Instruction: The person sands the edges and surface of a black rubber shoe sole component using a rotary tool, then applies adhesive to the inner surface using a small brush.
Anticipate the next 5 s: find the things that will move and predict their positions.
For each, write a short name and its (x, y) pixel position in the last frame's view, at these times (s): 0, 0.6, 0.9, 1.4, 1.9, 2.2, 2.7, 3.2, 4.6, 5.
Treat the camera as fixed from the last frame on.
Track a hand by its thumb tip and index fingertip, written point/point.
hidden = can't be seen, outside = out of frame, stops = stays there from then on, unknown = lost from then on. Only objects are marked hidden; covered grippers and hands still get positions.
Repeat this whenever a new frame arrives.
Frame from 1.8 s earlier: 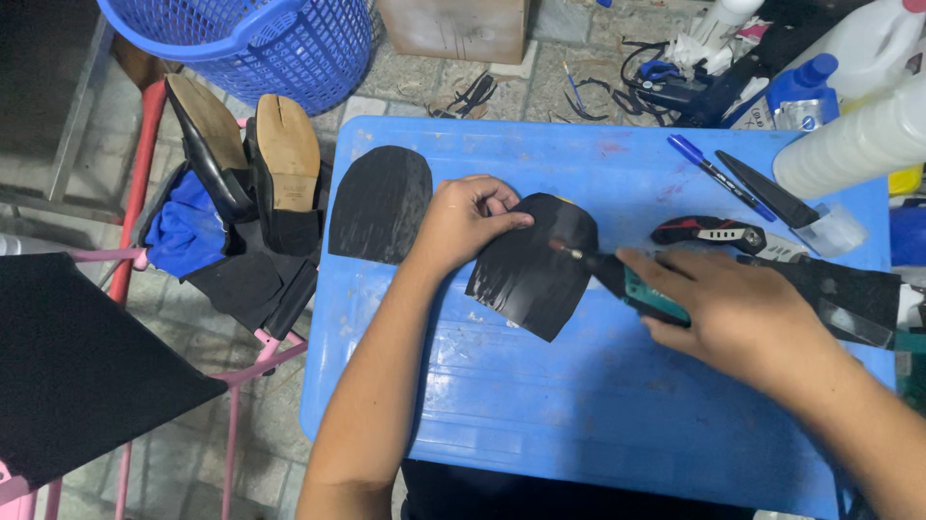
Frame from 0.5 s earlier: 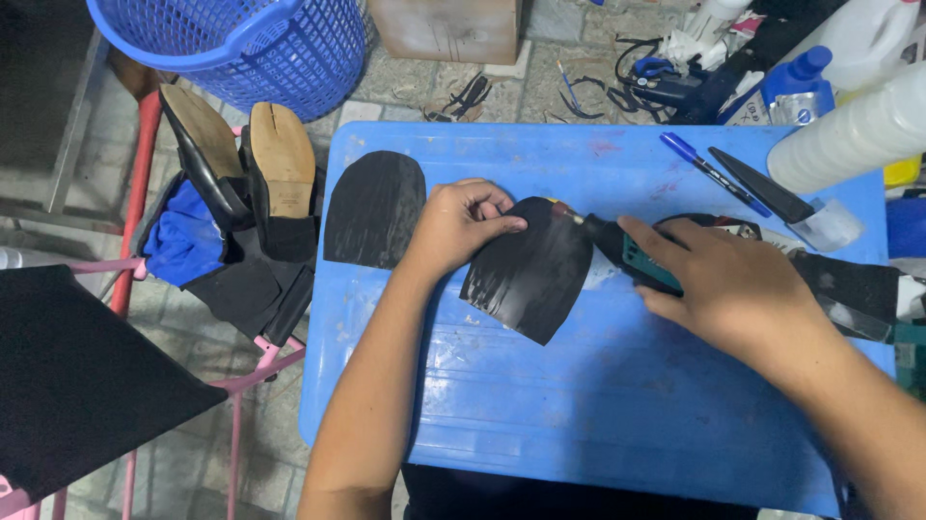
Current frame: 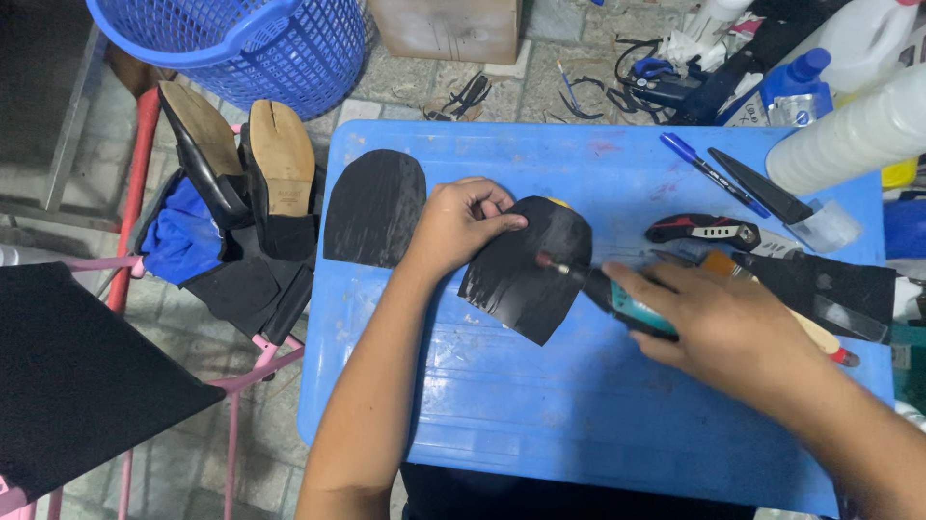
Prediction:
black rubber sole piece: (528, 269) (529, 266) (527, 261) (545, 236) (545, 239) stops
teal and black rotary tool: (637, 305) (638, 319) (635, 336) (667, 286) (650, 314) (652, 323) (653, 300) (644, 295) (639, 290) (641, 306)
left hand: (521, 226)/(508, 209) (523, 223)/(508, 207) (518, 215)/(505, 204) (527, 221)/(509, 187) (527, 221)/(511, 194) (526, 223)/(512, 196) (528, 224)/(510, 196) (527, 219)/(520, 194) stops
right hand: (632, 346)/(604, 262) (635, 355)/(612, 273) (626, 376)/(604, 295) (652, 322)/(639, 236) (638, 350)/(610, 269) (644, 359)/(607, 279) (642, 337)/(620, 255) (640, 329)/(613, 249) (640, 333)/(606, 247) (649, 345)/(609, 263)

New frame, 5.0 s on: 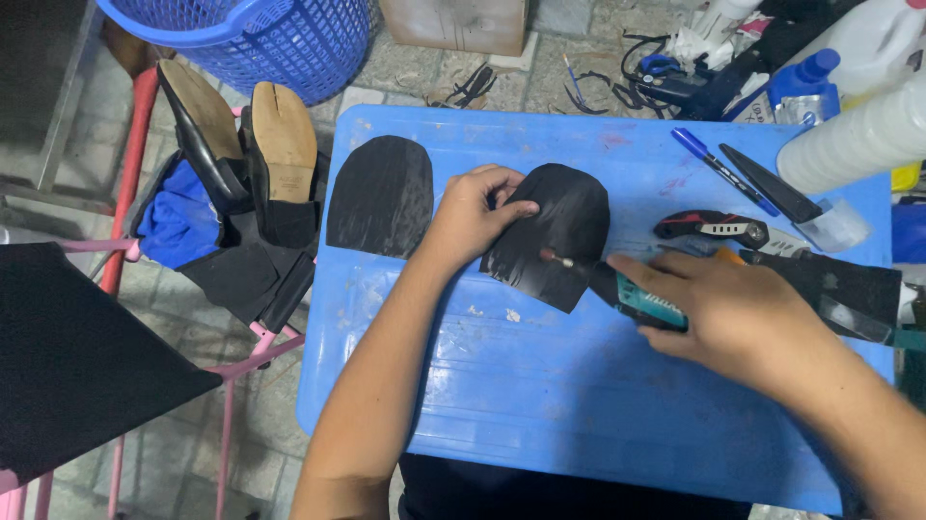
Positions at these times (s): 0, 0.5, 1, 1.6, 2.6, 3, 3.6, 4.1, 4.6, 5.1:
black rubber sole piece: (547, 237) (546, 234) (546, 236) (544, 237) (545, 234) (538, 203) (554, 200) (555, 206) stops
teal and black rotary tool: (645, 300) (652, 274) (639, 299) (632, 298) (637, 298) (667, 322) (686, 318) (692, 301) (658, 282) (652, 313)
left hand: (533, 212)/(524, 190) (532, 208)/(525, 184) (533, 210)/(526, 184) (533, 211)/(526, 187) (531, 209)/(524, 185) (510, 172)/(513, 165) (539, 214)/(516, 160) (539, 196)/(533, 165) stops
right hand: (653, 340)/(615, 257) (650, 318)/(627, 228) (637, 342)/(602, 255) (639, 340)/(599, 259) (639, 337)/(599, 252) (664, 367)/(630, 266) (683, 342)/(636, 276) (658, 334)/(662, 246) (639, 321)/(618, 231) (647, 348)/(611, 265)

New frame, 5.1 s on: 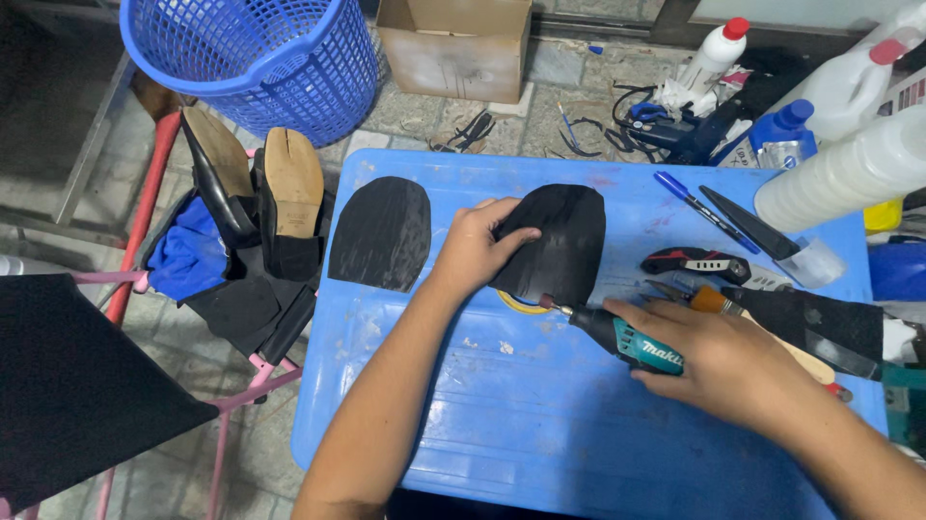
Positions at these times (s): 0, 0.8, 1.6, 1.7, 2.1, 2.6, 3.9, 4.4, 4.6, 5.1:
teal and black rotary tool: (645, 347) (661, 343) (665, 332) (660, 346) (665, 338) (657, 331) (638, 339) (637, 339) (637, 328) (629, 341)
left hand: (536, 234)/(533, 206) (537, 226)/(533, 204) (553, 238)/(535, 219) (552, 238)/(534, 219) (548, 232)/(537, 208) (536, 206)/(534, 189) (555, 232)/(544, 208) stops
right hand: (641, 382)/(605, 299) (656, 377)/(627, 297) (647, 365)/(622, 278) (643, 376)/(615, 293) (642, 373)/(621, 282) (640, 365)/(618, 274) (630, 374)/(598, 289) (635, 372)/(597, 290) (634, 357)/(603, 278) (636, 373)/(593, 292)

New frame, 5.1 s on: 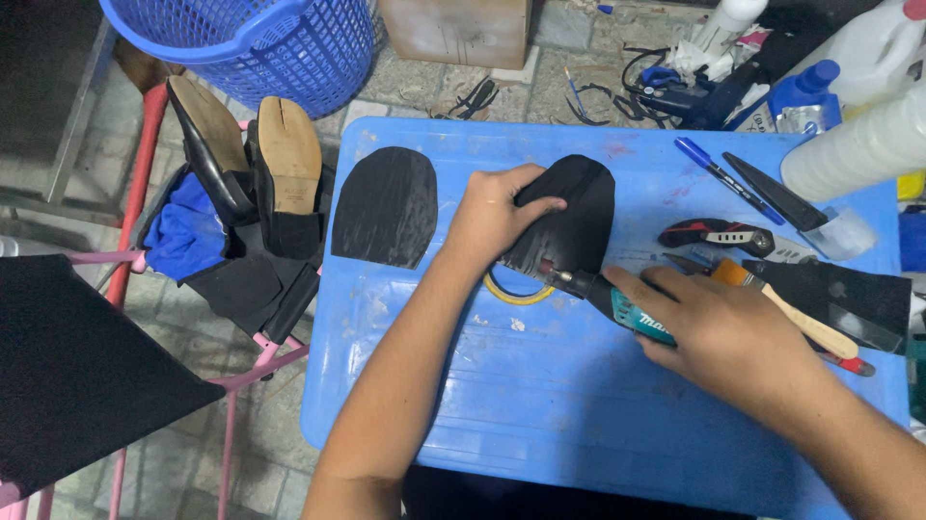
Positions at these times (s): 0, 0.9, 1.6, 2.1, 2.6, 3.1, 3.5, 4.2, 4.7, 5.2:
black rubber sole piece: (561, 224) (561, 224) (562, 224) (561, 223) (563, 222) (563, 222) (564, 223) (548, 159) (571, 232) (566, 293)
teal and black rotary tool: (639, 315) (634, 324) (628, 324) (634, 323) (625, 307) (618, 310) (616, 308) (684, 324) (718, 325) (703, 320)
left hand: (564, 204)/(556, 177) (564, 203)/(556, 180) (564, 204)/(556, 179) (563, 202)/(555, 179) (565, 202)/(555, 178) (564, 203)/(556, 180) (565, 203)/(557, 182) (511, 171)/(527, 159) (570, 259)/(554, 231) (535, 313)/(565, 284)
right hand: (646, 348)/(603, 265) (643, 350)/(594, 277) (642, 352)/(592, 278) (648, 352)/(596, 278) (635, 337)/(589, 261) (640, 345)/(583, 272) (638, 345)/(580, 268) (671, 348)/(650, 260) (733, 351)/(692, 247) (714, 339)/(670, 249)

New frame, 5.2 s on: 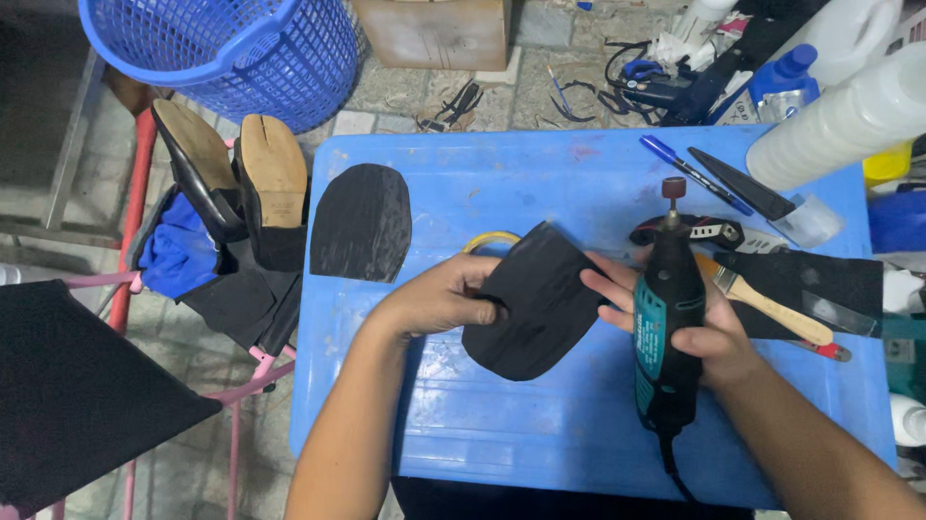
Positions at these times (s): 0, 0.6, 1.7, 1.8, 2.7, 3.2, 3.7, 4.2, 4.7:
black rubber sole piece: (535, 300) (504, 257) (506, 257) (509, 257) (508, 249) (495, 204) (516, 200) (534, 217) (527, 207)
teal and black rotary tool: (670, 321) (633, 321) (622, 326) (611, 338) (623, 322) (642, 308) (625, 319) (613, 330) (613, 318)
left hand: (504, 322)/(536, 291) (476, 224)/(503, 222) (475, 221)/(501, 225) (475, 222)/(499, 226) (470, 210)/(499, 211) (478, 231)/(477, 186) (467, 218)/(487, 188) (479, 218)/(507, 206) (465, 215)/(493, 201)
right hand: (680, 340)/(638, 251) (611, 337)/(601, 258) (610, 351)/(584, 283) (605, 369)/(573, 304) (612, 352)/(586, 280) (645, 329)/(628, 247) (611, 347)/(594, 278) (598, 366)/(572, 290) (596, 352)/(575, 276)

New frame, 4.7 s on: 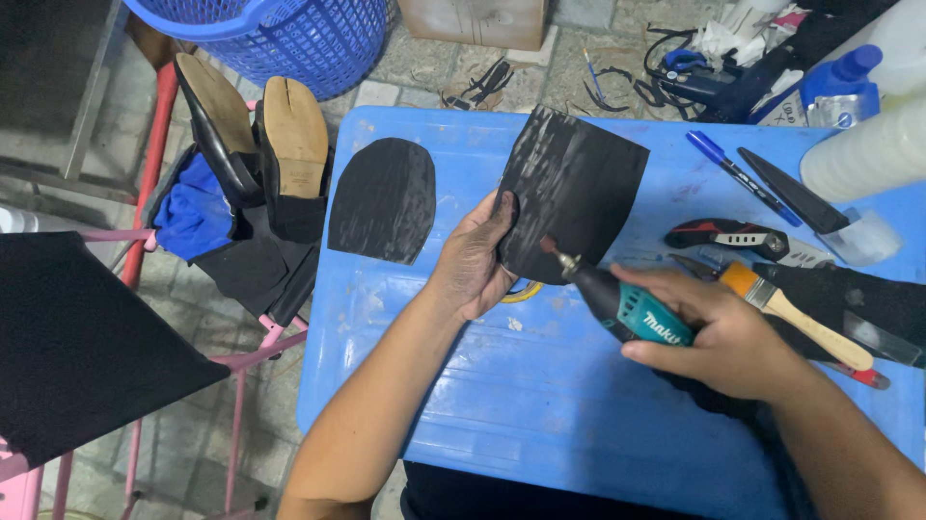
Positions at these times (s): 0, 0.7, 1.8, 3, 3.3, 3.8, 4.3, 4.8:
black rubber sole piece: (569, 195) (556, 185) (561, 197) (537, 189) (532, 190) (544, 199) stops
teal and black rotary tool: (653, 324) (653, 337) (698, 327) (648, 311) (637, 319) (629, 313) (623, 323) (632, 310)
left hand: (502, 198)/(532, 185) (491, 193)/(523, 169) (580, 232)/(580, 248) (516, 214)/(522, 208) (516, 216)/(522, 195) (532, 215)/(532, 209) (526, 218)/(530, 218) (529, 214)/(532, 210)
right hand: (630, 357)/(615, 274) (638, 378)/(615, 294) (704, 351)/(655, 252) (625, 354)/(614, 268) (612, 360)/(602, 274) (606, 351)/(601, 269) (602, 360)/(590, 284) (612, 349)/(611, 278)

